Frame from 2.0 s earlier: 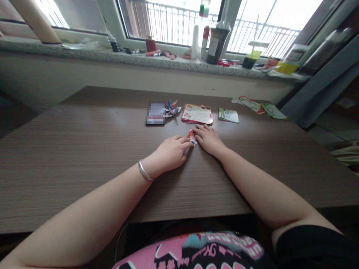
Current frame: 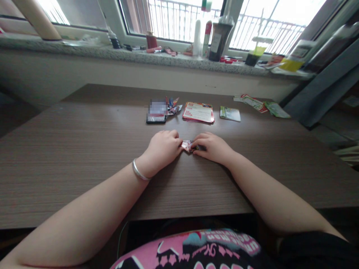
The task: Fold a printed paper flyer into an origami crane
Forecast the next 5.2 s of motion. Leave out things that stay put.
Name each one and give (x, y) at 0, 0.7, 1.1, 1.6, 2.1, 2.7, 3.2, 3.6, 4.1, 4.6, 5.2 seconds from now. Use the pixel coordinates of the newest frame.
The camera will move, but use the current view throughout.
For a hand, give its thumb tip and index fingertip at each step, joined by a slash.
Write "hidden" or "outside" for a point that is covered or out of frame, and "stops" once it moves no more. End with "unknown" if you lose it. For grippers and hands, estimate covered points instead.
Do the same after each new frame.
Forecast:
left hand: (185, 146)/(181, 145) (185, 145)/(181, 146) (184, 144)/(187, 143) (184, 145)/(186, 144) (186, 145)/(181, 147) (175, 144)/(174, 146) (177, 144)/(175, 146) (186, 146)/(186, 146) (183, 144)/(185, 145) (188, 146)/(188, 146) (181, 145)/(183, 148)
right hand: (193, 153)/(191, 149) (197, 146)/(196, 147) (196, 146)/(192, 142) (196, 147)/(194, 142) (196, 145)/(196, 146) (202, 146)/(201, 147) (202, 146)/(203, 147) (200, 146)/(201, 147) (199, 146)/(195, 143) (195, 145)/(196, 147) (196, 148)/(194, 148)

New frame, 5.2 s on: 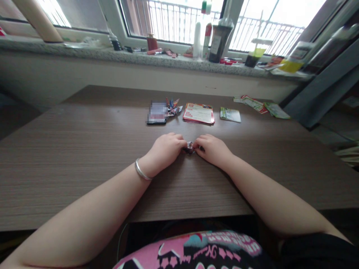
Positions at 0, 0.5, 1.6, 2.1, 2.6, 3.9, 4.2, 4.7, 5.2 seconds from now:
left hand: (181, 146)/(184, 149) (178, 148)/(180, 152) (186, 163)/(191, 148) (183, 158)/(189, 146) (184, 152)/(189, 144) stops
right hand: (196, 149)/(194, 149) (198, 150)/(196, 152) (201, 147)/(194, 151) (198, 152)/(193, 154) (196, 154)/(189, 152) (193, 142)/(190, 133) (190, 146)/(190, 133) (192, 146)/(190, 135) (197, 140)/(194, 138)

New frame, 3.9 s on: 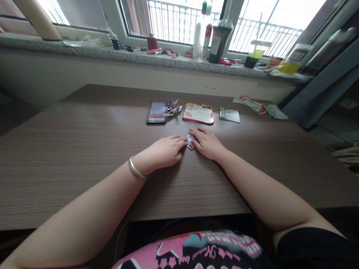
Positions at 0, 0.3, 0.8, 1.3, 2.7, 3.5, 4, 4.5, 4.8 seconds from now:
left hand: (180, 152)/(187, 145) (180, 153)/(188, 144) (180, 152)/(187, 144) (182, 151)/(189, 145) (191, 136)/(190, 131) (191, 136)/(191, 132) (192, 136)/(188, 134) (192, 137)/(188, 136) (193, 138)/(188, 138)
right hand: (192, 141)/(189, 133) (189, 146)/(189, 133) (191, 145)/(190, 134) (196, 139)/(193, 138) (199, 140)/(198, 140) (199, 139)/(197, 139) (196, 142)/(195, 143) stops

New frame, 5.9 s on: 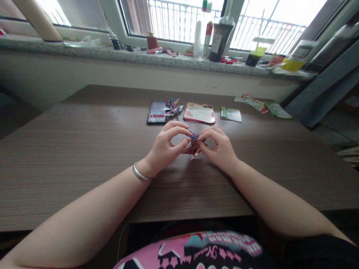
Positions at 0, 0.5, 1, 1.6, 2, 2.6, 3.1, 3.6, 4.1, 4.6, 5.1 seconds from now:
left hand: (191, 139)/(191, 137) (195, 140)/(194, 136) (195, 141)/(195, 139) (194, 139)/(188, 138) (193, 141)/(188, 140) (188, 139)/(182, 139) (197, 144)/(194, 141) (196, 142)/(194, 142) (194, 143)/(194, 141) (197, 143)/(194, 143) (196, 139)/(193, 140)

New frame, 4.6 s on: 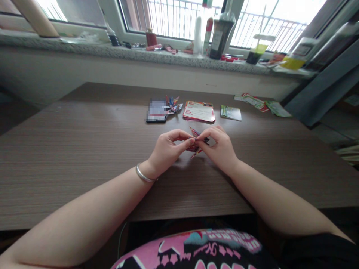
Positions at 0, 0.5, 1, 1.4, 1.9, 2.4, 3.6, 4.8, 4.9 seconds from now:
left hand: (197, 142)/(194, 142) (196, 138)/(193, 139) (196, 137)/(193, 140) (197, 139)/(193, 140) (196, 142)/(193, 140) (184, 126)/(181, 129) (194, 142)/(193, 145) (201, 150)/(196, 127) (199, 147)/(196, 129)
right hand: (196, 141)/(198, 142) (196, 140)/(197, 140) (196, 140)/(197, 139) (196, 140)/(196, 140) (196, 141)/(196, 142) (199, 141)/(199, 142) (194, 145)/(194, 146) (196, 137)/(198, 133) (197, 137)/(200, 129)

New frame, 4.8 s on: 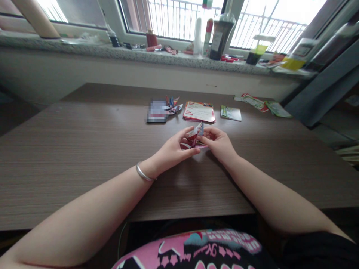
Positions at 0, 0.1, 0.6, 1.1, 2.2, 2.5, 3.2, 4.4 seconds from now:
left hand: (201, 150)/(196, 127) (199, 147)/(196, 129) (197, 142)/(197, 139) (197, 143)/(193, 144) (191, 155)/(199, 150) (189, 154)/(199, 150) (185, 156)/(196, 152) (191, 159)/(199, 151)
right hand: (196, 137)/(198, 133) (196, 137)/(200, 129) (197, 135)/(199, 138) (198, 134)/(198, 137) (199, 137)/(201, 139) (197, 139)/(195, 136) (196, 140)/(193, 138) (200, 137)/(197, 131)

